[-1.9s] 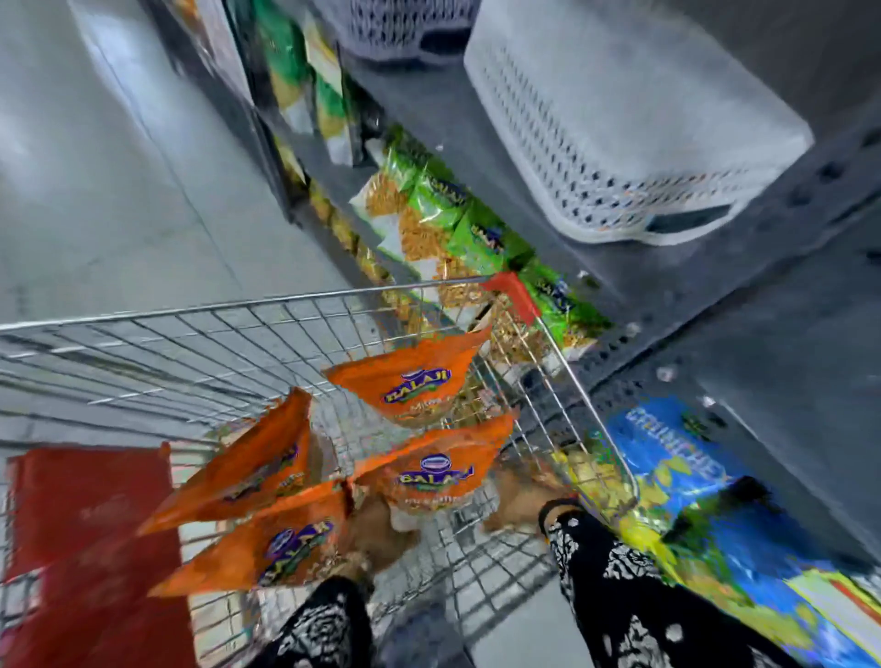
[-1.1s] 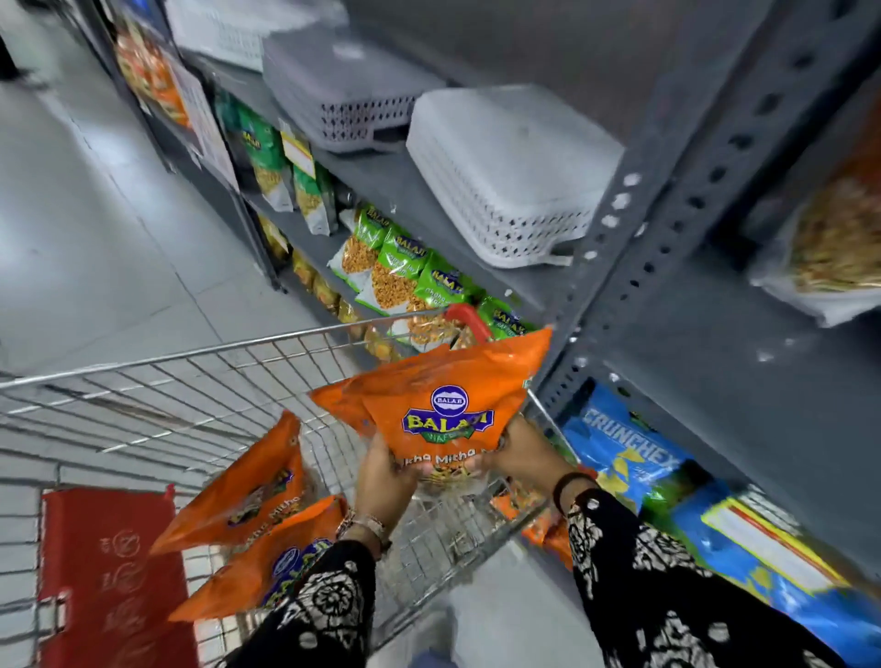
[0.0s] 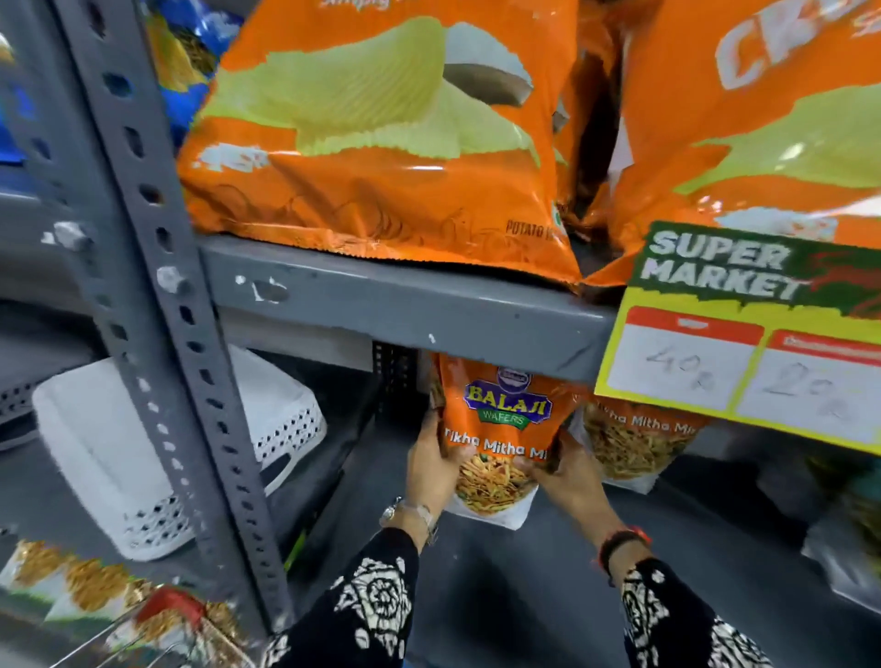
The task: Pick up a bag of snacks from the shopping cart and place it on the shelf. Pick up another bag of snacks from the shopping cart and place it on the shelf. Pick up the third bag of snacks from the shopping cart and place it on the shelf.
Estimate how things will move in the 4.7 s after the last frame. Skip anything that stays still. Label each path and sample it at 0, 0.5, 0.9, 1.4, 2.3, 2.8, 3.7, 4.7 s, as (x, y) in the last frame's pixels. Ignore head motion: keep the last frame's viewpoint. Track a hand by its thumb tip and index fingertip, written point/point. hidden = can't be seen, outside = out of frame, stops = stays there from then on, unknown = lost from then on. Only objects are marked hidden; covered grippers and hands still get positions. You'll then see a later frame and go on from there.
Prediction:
orange Balaji snack bag: outside outside outside outside outside (530, 544) (707, 475) hidden
left hand: (475, 444)/(452, 408) (409, 536)/(390, 495) outside outside outside (507, 646)/(474, 584) (644, 526)/(615, 460) outside
right hand: (500, 456)/(533, 427) (501, 523)/(526, 486) outside outside outside (561, 631)/(560, 585) (736, 549)/(776, 521) outside

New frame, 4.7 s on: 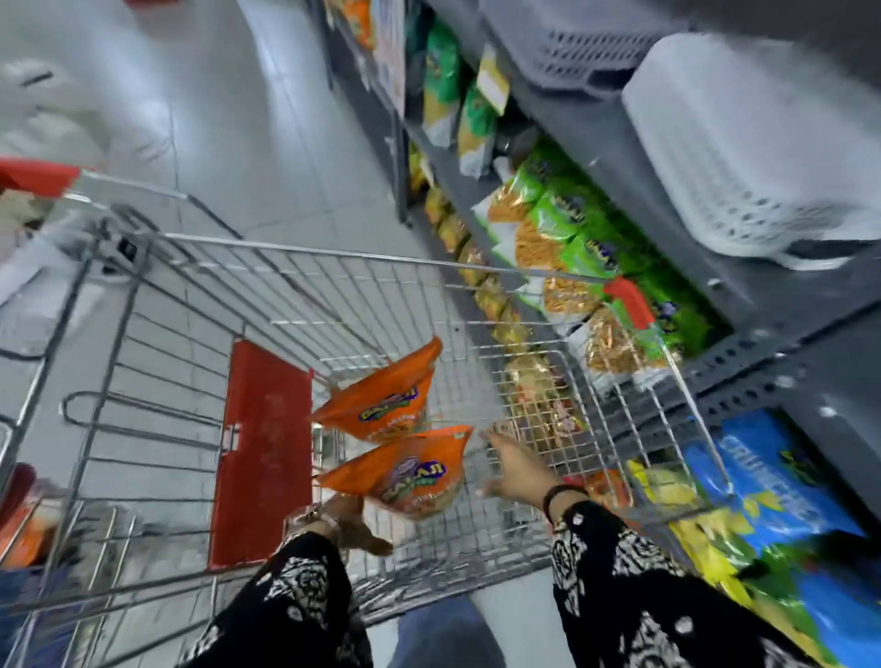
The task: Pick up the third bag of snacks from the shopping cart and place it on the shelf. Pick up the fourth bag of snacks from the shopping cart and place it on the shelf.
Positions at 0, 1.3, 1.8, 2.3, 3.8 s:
orange Balaji snack bag: (406, 472) outside outside outside hidden
left hand: (398, 539)/(362, 499) (784, 448)/(784, 371) outside outside (380, 425)/(370, 404)
right hand: (475, 486)/(476, 429) (871, 484)/(867, 456) outside outside (418, 405)/(413, 397)

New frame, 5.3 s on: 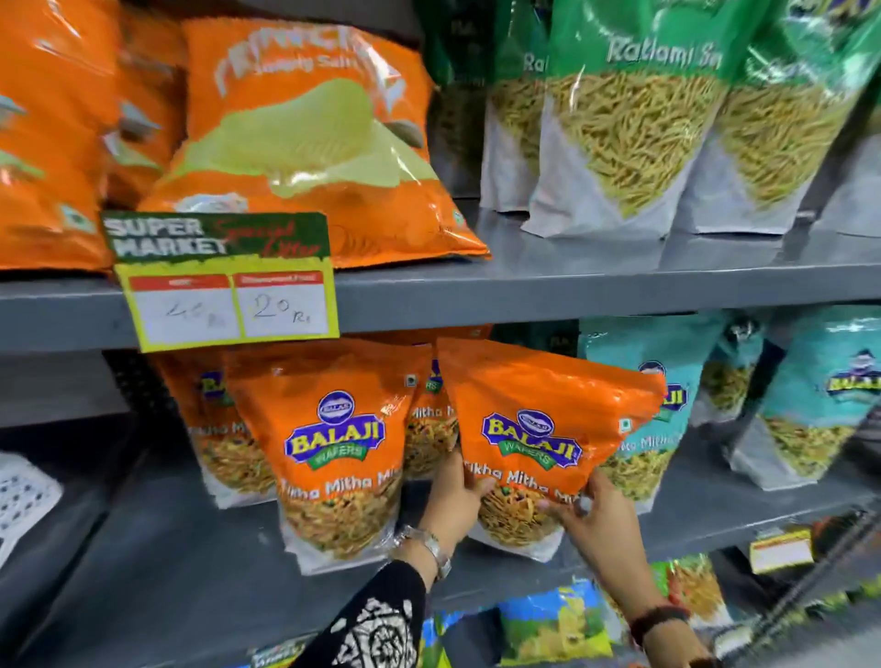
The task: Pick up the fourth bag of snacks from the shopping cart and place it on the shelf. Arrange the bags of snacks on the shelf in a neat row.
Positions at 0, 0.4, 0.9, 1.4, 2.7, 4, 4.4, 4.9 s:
orange Balaji snack bag: (220, 424) (220, 424) (220, 424) (220, 424) (209, 397) (252, 419) stops
orange Balaji snack bag: (335, 452) (335, 452) (335, 452) (335, 452) (335, 452) (265, 457) (141, 474) (157, 465)
left hand: (493, 475)/(478, 444) (504, 464)/(488, 424) (304, 538)/(306, 514) (186, 474)/(161, 453) (195, 468)/(154, 439) (255, 526)/(227, 480) (142, 556)/(101, 513) (161, 564)/(112, 515)
right hand: (538, 504)/(557, 468) (543, 496)/(569, 462) (402, 565)/(397, 548) (202, 452)/(246, 422) (222, 464)/(261, 430) (291, 538)/(315, 481) (172, 560)/(223, 494) (193, 562)/(239, 496)

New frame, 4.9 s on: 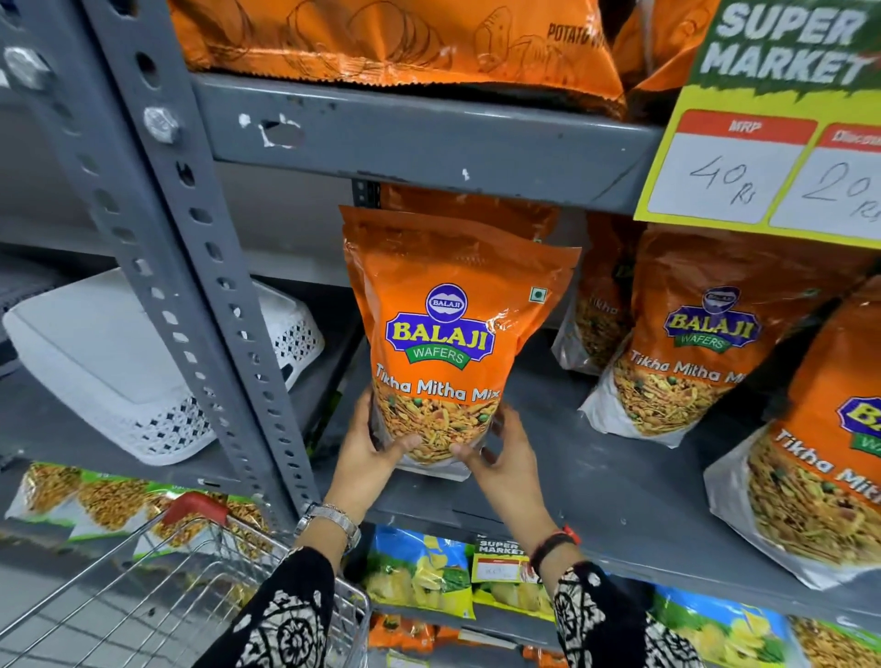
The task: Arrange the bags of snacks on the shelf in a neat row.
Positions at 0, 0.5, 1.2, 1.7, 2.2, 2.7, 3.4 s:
orange Balaji snack bag: (701, 342) (701, 342) (690, 345) (651, 340) (664, 341) stops
orange Balaji snack bag: (829, 455) (829, 455) (829, 455) (829, 455) (829, 455) (823, 447) (642, 395)
left hand: (423, 436)/(384, 378) (504, 445)/(436, 396) (653, 400)/(612, 352) (618, 390)/(577, 349) (675, 423)/(644, 379) (816, 497)/(769, 427) (646, 476)/(600, 410)
right hand: (447, 444)/(483, 397) (640, 445)/(667, 414) (688, 379)/(715, 372) (643, 392)/(683, 367) (709, 490)/(727, 453) (860, 539)/outside (679, 487)/(714, 436)

